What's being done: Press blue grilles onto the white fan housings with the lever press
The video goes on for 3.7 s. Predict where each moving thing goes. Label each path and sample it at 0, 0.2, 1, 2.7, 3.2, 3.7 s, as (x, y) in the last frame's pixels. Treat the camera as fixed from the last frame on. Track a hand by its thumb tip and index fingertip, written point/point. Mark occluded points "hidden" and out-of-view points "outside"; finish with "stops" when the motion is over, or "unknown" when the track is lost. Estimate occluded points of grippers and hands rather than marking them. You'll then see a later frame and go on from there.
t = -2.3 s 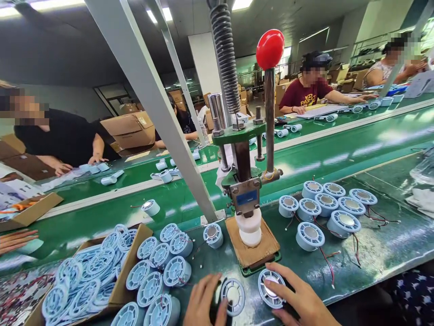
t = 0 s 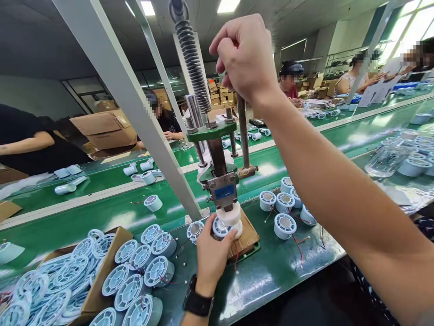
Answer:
press lever with red knob: (242, 118) (243, 118) (267, 112) (247, 108) stops
round fan housing with wires: (224, 228) (232, 228) (231, 228) (277, 229) stops
blue round grille: (224, 224) hidden hidden (277, 224) stops
round fan housing with wires: (196, 232) (196, 232) (196, 232) (196, 232) (200, 269) (224, 277)
blue round grille: hidden hidden hidden hidden (208, 304) (222, 296)
left hand: (233, 228)/(221, 213) (242, 223)/(232, 210) (211, 236)/(207, 216) unknown
right hand: (262, 171)/(255, 147) (260, 174)/(252, 152) (255, 67)/(232, 56) (267, 248)/(252, 236) (207, 283)/(194, 267) (238, 299)/(229, 264)

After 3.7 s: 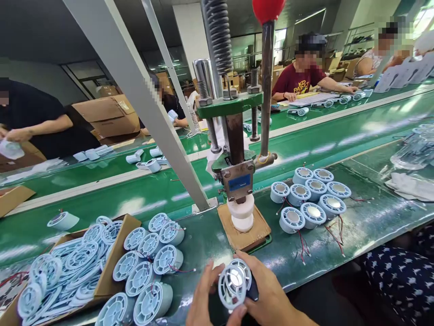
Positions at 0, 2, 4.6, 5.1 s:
round fan housing with wires: (241, 278) (247, 217) (287, 184) (290, 188)
blue round grille: (232, 287) (244, 212) (287, 181) (291, 184)
left hand: (236, 295)/(216, 261) (251, 219)/(238, 198) unknown
right hand: (248, 289)/(239, 256) outside/(249, 15) (283, 190)/(274, 182) unknown

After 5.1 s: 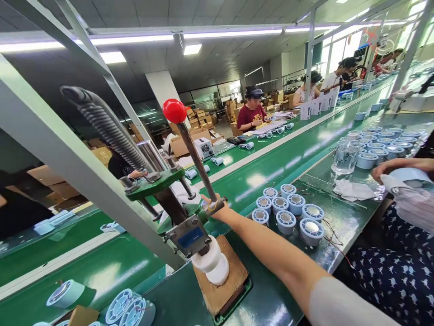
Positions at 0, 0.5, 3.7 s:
press lever with red knob: (192, 152) (192, 152) (205, 149)
round fan housing with wires: hidden (274, 248) (207, 280)
blue round grille: hidden outside (205, 274)

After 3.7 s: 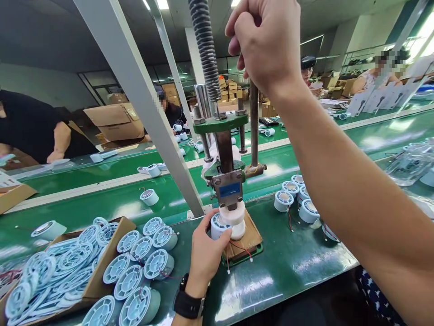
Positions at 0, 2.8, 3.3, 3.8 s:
press lever with red knob: (254, 104) (252, 117) stops
round fan housing with wires: (220, 227) hidden (286, 220) (286, 220)
blue round grille: (221, 222) hidden (287, 216) (287, 216)
round fan housing with wires: hidden (193, 266) (190, 265) (242, 281)
blue round grille: hidden hidden (52, 275) (205, 287)
left hand: (229, 230)/(220, 212) (128, 256)/(128, 250) (63, 266)/(67, 264) (201, 285)/(220, 273)

